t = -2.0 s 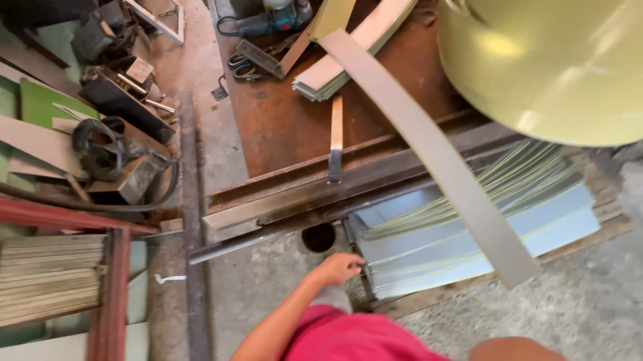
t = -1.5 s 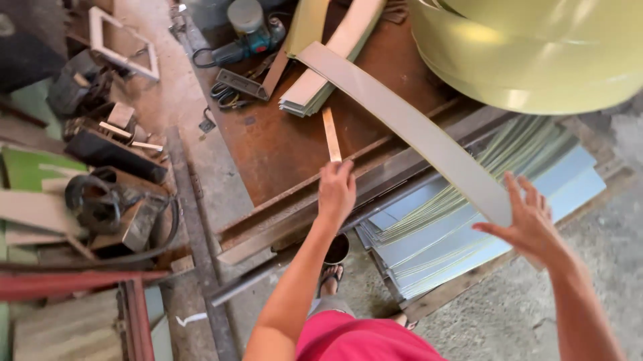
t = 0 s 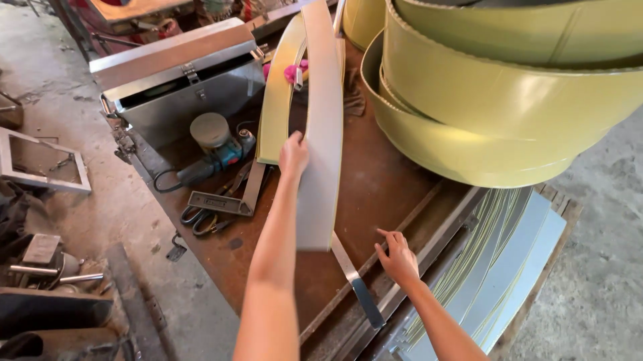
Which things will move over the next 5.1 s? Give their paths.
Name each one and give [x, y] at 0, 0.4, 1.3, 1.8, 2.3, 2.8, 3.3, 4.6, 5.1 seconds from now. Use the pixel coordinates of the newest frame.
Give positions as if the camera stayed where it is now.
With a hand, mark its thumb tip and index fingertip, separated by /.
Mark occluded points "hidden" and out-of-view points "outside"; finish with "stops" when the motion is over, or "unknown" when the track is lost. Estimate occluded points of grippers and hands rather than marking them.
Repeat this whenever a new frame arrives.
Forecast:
curved grey and yellow metal strip: [323, 115] [342, 112] [333, 116] [326, 108] [317, 139] stops
curved grey and yellow metal strip: hidden hidden hidden hidden hidden [441, 286] [471, 286] [409, 229] [390, 200]
flat metal file with black handle: [355, 280] [355, 280] [355, 280] [355, 280] [334, 251] [292, 260] [302, 259] [323, 237] [374, 247]
left hand: [305, 142]/[296, 133] [357, 196]/[334, 171] [313, 205]/[306, 178] [305, 190]/[295, 170] [347, 261]/[338, 238] [305, 283]/[291, 259] [316, 275]/[303, 254] [328, 281]/[313, 248] [370, 286]/[370, 258]
right hand: [376, 245]/[378, 228] [378, 237]/[376, 229] [377, 234]/[374, 230] [382, 234]/[377, 230] [393, 243]/[391, 232] [424, 314]/[429, 321] [474, 327]/[472, 329] [447, 274]/[450, 287] [433, 233]/[428, 229]

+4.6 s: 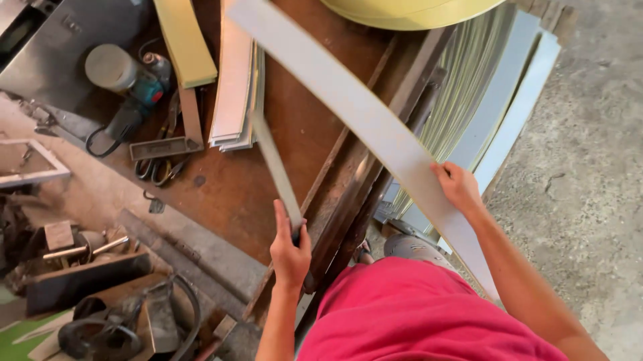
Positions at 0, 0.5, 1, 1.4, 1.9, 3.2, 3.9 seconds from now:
curved grey and yellow metal strip: [382, 130] [352, 106] [367, 105] [353, 77] [338, 70] [335, 68] [315, 35]
flat metal file with black handle: [281, 180] [345, 167] [360, 170] [347, 162] [360, 162] [330, 164] [317, 168]
left hand: [299, 225]/[268, 200] [346, 213]/[337, 185] [360, 216]/[357, 191] [352, 211]/[349, 187] [350, 210]/[350, 187] [327, 203]/[326, 184] [203, 178]/[189, 173]
right hand: [433, 165]/[440, 177] [408, 126]/[404, 123] [466, 218]/[454, 204] [411, 161]/[408, 151] [395, 146]/[400, 142] [393, 148]/[392, 150] [429, 131]/[422, 133]

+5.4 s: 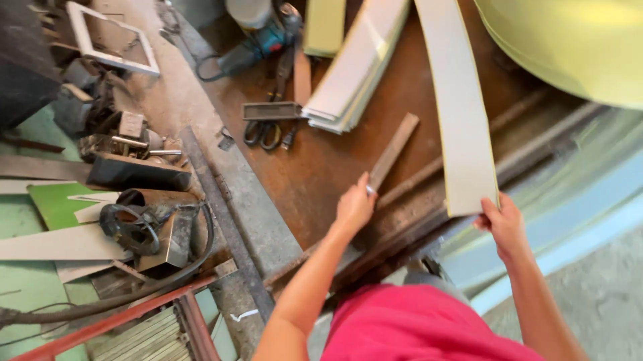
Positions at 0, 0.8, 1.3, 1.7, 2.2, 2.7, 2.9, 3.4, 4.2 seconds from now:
curved grey and yellow metal strip: [454, 70] [457, 107] [453, 99] [457, 100] [473, 99] [476, 115] [470, 112] [470, 112] [448, 109]
flat metal file with black handle: [386, 162] [413, 214] [435, 195] [445, 188] [422, 178] [476, 166] [476, 163] [481, 162] [473, 166]
left hand: [373, 193]/[364, 176] [388, 255]/[399, 234] [410, 240]/[421, 218] [414, 238]/[427, 217] [403, 232]/[409, 210] [429, 230]/[445, 208] [431, 225]/[448, 202] [431, 223]/[448, 200] [428, 234]/[442, 211]
right hand: [484, 199]/[479, 196] [473, 207]/[465, 207] [474, 210]/[463, 204] [471, 216]/[460, 213] [496, 214]/[501, 206] [539, 251]/[541, 236] [537, 251]/[540, 236] [543, 249]/[546, 235] [506, 240]/[499, 228]

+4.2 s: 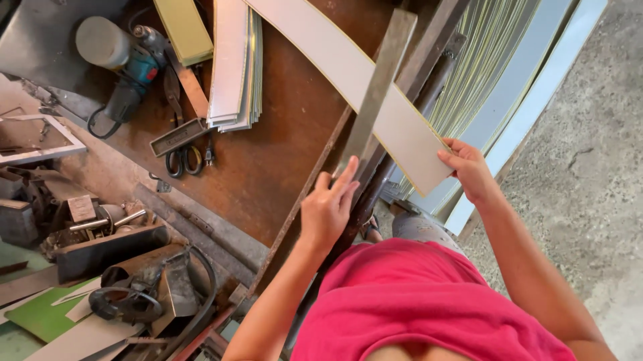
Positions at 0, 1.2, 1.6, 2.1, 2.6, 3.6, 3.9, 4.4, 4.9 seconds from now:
curved grey and yellow metal strip: [332, 55] [329, 50] [319, 68] [324, 77] [323, 74] [320, 75] [344, 94] [359, 102] [362, 111]
flat metal file with black handle: [374, 100] [362, 134] [323, 124] [364, 149] [361, 163] [368, 142] [368, 159] [366, 125] [362, 148]
left hand: [355, 186]/[355, 160] [352, 201]/[348, 175] [326, 196]/[319, 172] [350, 206]/[350, 183] [344, 220]/[345, 198] [345, 206]/[345, 183] [353, 209]/[353, 186] [353, 194]/[350, 169] [358, 204]/[354, 182]
right hand: [441, 151]/[434, 143] [431, 159]/[426, 147] [442, 174]/[399, 145] [435, 178]/[403, 144] [408, 170]/[413, 125] [411, 158]/[398, 149] [434, 171]/[419, 159] [450, 166]/[440, 159] [374, 164]/[395, 107]

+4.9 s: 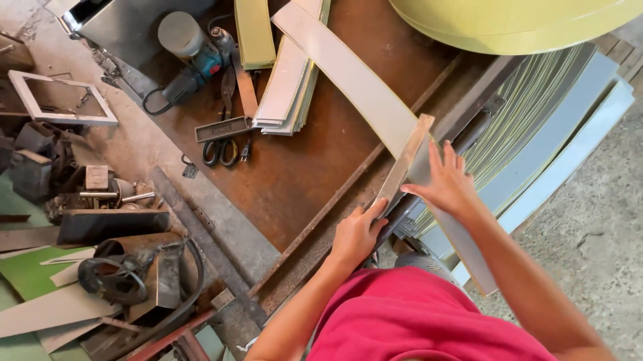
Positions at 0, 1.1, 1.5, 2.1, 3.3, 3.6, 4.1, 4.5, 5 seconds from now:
curved grey and yellow metal strip: [404, 138] [444, 154] [435, 146] [442, 152] [483, 123] [476, 115] [477, 118] [479, 124] [487, 122]
flat metal file with black handle: [400, 170] [418, 109] [412, 151] [413, 161] [445, 113] [445, 116] [441, 123] [438, 116] [431, 119]
left hand: [385, 222]/[385, 200] [393, 180]/[395, 154] [390, 203]/[392, 183] [391, 207]/[397, 184] [424, 165]/[429, 144] [420, 169]/[426, 149] [416, 169]/[424, 149] [416, 165]/[422, 146] [410, 165]/[417, 146]
right hand: [406, 189]/[436, 141] [446, 214]/[480, 170] [437, 200]/[468, 157] [445, 206]/[473, 161] [458, 147]/[488, 95] [455, 147]/[486, 93] [451, 144]/[484, 101] [455, 148]/[488, 101] [459, 147]/[493, 96]

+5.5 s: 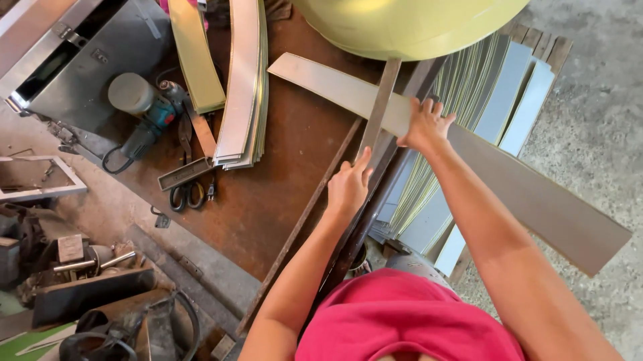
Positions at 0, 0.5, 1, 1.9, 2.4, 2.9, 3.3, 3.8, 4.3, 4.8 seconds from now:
curved grey and yellow metal strip: [434, 132] [436, 135] [433, 145] [432, 144] [457, 158] [464, 157] [470, 163] [465, 160] [482, 184] [470, 174]
flat metal file with black handle: [376, 118] [379, 119] [376, 128] [369, 136] [366, 142] [369, 122] [365, 140] [356, 142] [359, 144] [369, 139]
left hand: [370, 172]/[369, 151] [373, 169]/[371, 150] [365, 172]/[367, 151] [358, 186]/[362, 168] [356, 179]/[357, 160] [360, 182]/[361, 162] [355, 180]/[358, 162] [354, 187]/[355, 169] [350, 187]/[351, 168] [359, 177]/[360, 159]
right hand: [400, 146]/[416, 99] [413, 156]/[431, 105] [418, 166]/[434, 115] [423, 177]/[434, 122] [416, 166]/[417, 113] [428, 172]/[423, 118] [442, 178]/[436, 123] [419, 170]/[419, 113] [408, 172]/[417, 116] [416, 169]/[420, 113]

